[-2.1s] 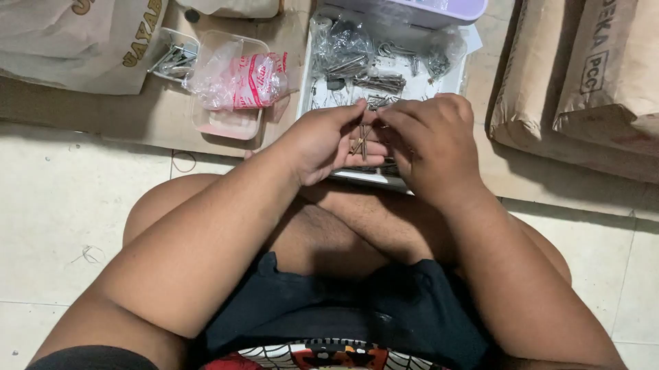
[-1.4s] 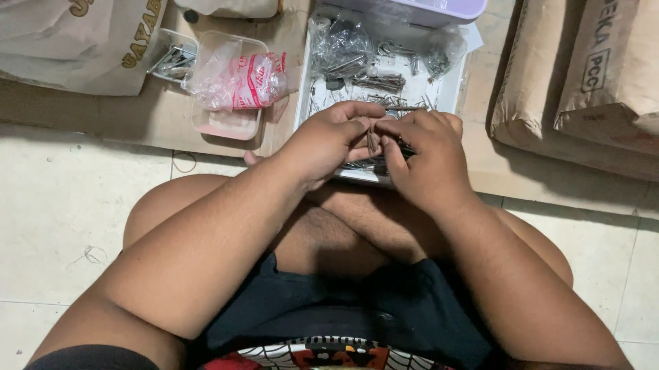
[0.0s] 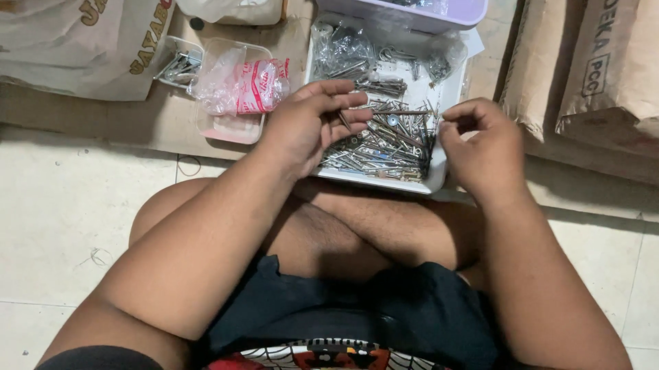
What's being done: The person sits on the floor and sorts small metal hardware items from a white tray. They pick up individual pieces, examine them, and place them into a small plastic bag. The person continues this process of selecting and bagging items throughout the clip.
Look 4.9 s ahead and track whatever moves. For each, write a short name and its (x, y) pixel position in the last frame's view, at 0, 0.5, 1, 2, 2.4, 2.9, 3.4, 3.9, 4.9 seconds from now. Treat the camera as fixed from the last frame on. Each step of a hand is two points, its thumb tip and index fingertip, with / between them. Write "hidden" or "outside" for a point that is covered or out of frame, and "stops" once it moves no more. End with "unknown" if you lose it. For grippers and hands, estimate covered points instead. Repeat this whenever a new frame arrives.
small bunch of rusty nails: (344, 120) (322, 104) (318, 101) (296, 88) (308, 101) (303, 98) (305, 99) (308, 104) (344, 131)
left hand: (333, 98)/(346, 84) (320, 87)/(334, 66) (309, 72)/(331, 61) (285, 51)/(308, 56) (303, 66)/(325, 73) (296, 63)/(318, 69) (297, 65)/(318, 70) (303, 70)/(327, 76) (330, 95)/(362, 101)
right hand: (450, 129)/(447, 120) (406, 152)/(406, 135) (409, 163)/(409, 154) (389, 159)/(391, 131) (394, 156)/(400, 141) (410, 162)/(417, 147) (422, 159)/(429, 139) (417, 154)/(421, 147) (408, 142)/(411, 143)

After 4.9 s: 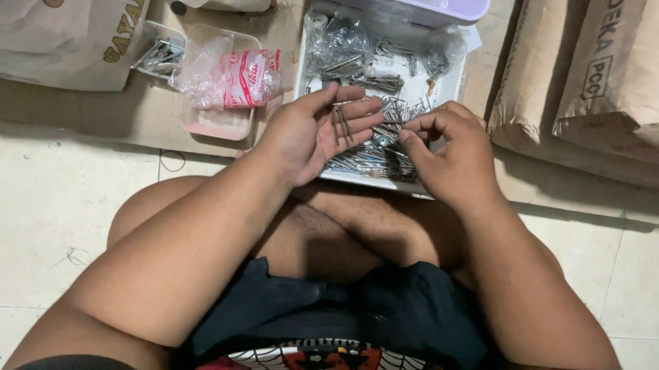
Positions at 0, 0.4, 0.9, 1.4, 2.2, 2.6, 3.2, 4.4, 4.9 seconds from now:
small bunch of rusty nails: (342, 123) (362, 141) (342, 129) (302, 86) (301, 89) (301, 89) (299, 89) (365, 143) (361, 131)
single rusty nail: (392, 123) (369, 140) hidden hidden hidden hidden hidden hidden hidden
left hand: (328, 85)/(361, 92) (346, 104)/(382, 112) (336, 100)/(357, 92) (296, 52)/(319, 52) (295, 50)/(319, 54) (295, 50)/(318, 53) (292, 53)/(315, 53) (357, 113)/(382, 114) (352, 105)/(371, 100)
right hand: (408, 137)/(411, 138) (383, 148)/(384, 150) (420, 131)/(413, 118) (414, 159)/(417, 145) (409, 140)/(416, 132) (407, 167)/(416, 145) (410, 148)/(409, 148) (391, 143)/(386, 139) (369, 154)/(373, 129)

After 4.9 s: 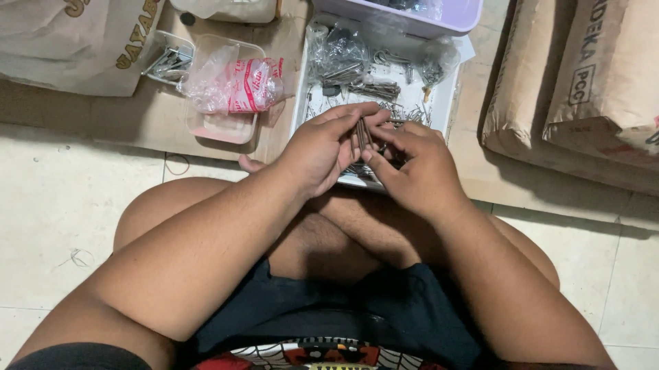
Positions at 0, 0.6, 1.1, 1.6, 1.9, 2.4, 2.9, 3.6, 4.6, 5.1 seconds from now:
small bunch of rusty nails: (361, 135) (293, 98) (297, 106) (303, 108) (315, 113) (320, 118) (322, 123) (322, 120) (300, 95) (303, 101)
long rusty metal rod: (392, 122) (392, 122) (392, 122) (381, 129) stops
left hand: (353, 110)/(372, 105) (282, 56)/(296, 68) (294, 69)/(305, 67) (299, 69)/(309, 66) (312, 83)/(321, 77) (316, 88)/(325, 80) (320, 90)/(328, 83) (320, 91)/(328, 84) (297, 70)/(308, 67) (302, 68)/(312, 67)
right hand: (370, 156)/(373, 133) (419, 137)/(422, 115) (401, 147)/(403, 121) (406, 152)/(409, 129) (417, 151)/(417, 123) (425, 151)/(432, 112) (421, 151)/(422, 118) (422, 138)/(421, 118) (394, 153)/(397, 134) (399, 157)/(404, 146)

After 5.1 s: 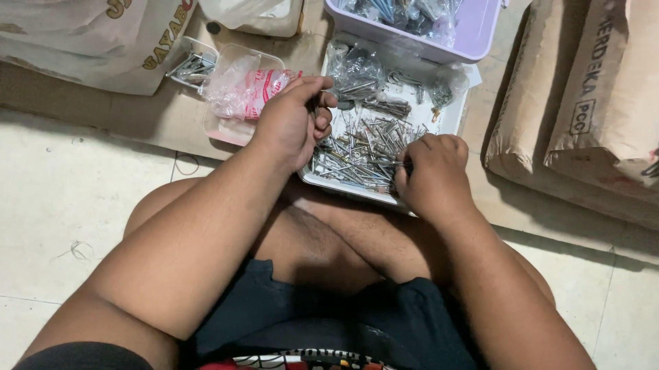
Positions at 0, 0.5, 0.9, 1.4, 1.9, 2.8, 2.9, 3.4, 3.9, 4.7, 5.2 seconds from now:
small bunch of rusty nails: (313, 111) (321, 110) (326, 112) (333, 120) (349, 135) (341, 121) (330, 108) (320, 106) (310, 104) (296, 106) (303, 113)
left hand: (314, 80)/(324, 79) (315, 74)/(327, 78) (314, 73)/(342, 76) (321, 79)/(349, 82) (340, 101)/(364, 100) (328, 91)/(349, 83) (313, 73)/(342, 73) (294, 43)/(295, 72) (310, 70)/(326, 68) (303, 76)/(311, 79) (298, 81)/(310, 81)
right hand: (401, 171)/(407, 161) (381, 161)/(385, 143) (360, 143)/(359, 143) (378, 130)/(379, 121) (380, 133)/(386, 122) (412, 138)/(415, 121) (438, 137)/(440, 120) (452, 139)/(458, 122) (403, 158)/(410, 139) (392, 173)/(394, 157) (423, 140)/(424, 126)

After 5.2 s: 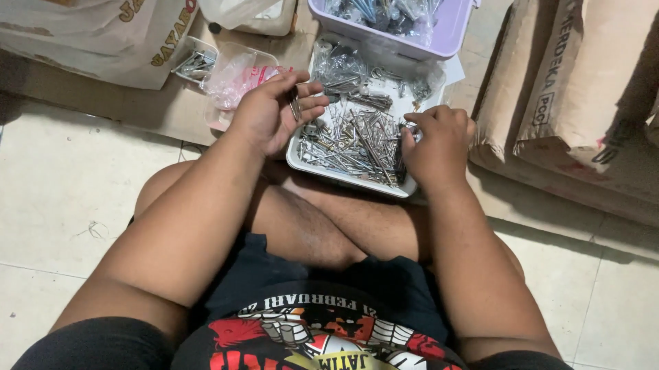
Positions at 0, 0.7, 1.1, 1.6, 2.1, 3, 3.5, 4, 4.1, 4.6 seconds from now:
small bunch of rusty nails: (295, 106) (276, 99) (293, 106) (294, 105) (294, 105) (294, 105) (319, 115) (336, 129) (337, 133) (299, 98)
left hand: (289, 76)/(300, 76) (274, 73)/(286, 70) (294, 81)/(308, 81) (294, 80)/(308, 78) (294, 80)/(308, 78) (293, 78)/(309, 78) (310, 90)/(333, 86) (328, 105)/(349, 98) (333, 109)/(353, 99) (298, 82)/(311, 60)
right hand: (408, 133)/(409, 120) (386, 145)/(388, 137) (361, 161)/(362, 140) (351, 162)/(353, 139) (371, 153)/(366, 140) (366, 152)/(366, 147) (358, 135)/(360, 138) (356, 131)/(353, 128) (353, 135)/(354, 129) (372, 134)/(373, 136)

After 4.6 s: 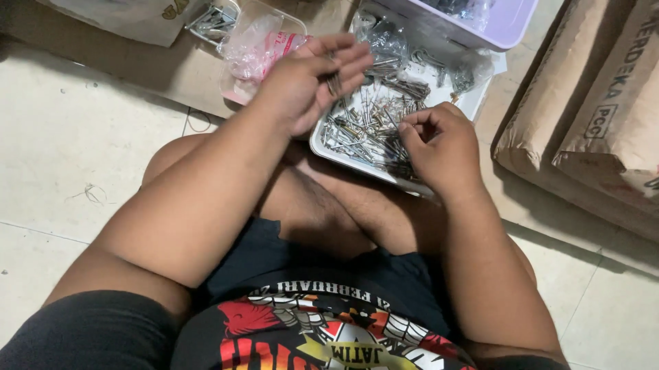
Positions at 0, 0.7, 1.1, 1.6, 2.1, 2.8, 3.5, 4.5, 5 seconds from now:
small bunch of rusty nails: (333, 81) (326, 59) (330, 61) (330, 59) (333, 55) (337, 64) stops
left hand: (335, 63)/(351, 40) (328, 37)/(335, 15) (327, 50)/(340, 19) (338, 44)/(346, 19) (333, 64)/(348, 19) (342, 63)/(354, 24) (340, 63)/(352, 26) (341, 55)/(352, 27) (345, 68)/(359, 27)
right hand: (406, 129)/(407, 132) (349, 164)/(348, 139) (347, 166)/(351, 129) (384, 147)/(389, 115) (396, 153)/(394, 129) (398, 158)/(386, 130) (392, 164)/(378, 142) (405, 148)/(397, 128) (437, 139)/(443, 115)

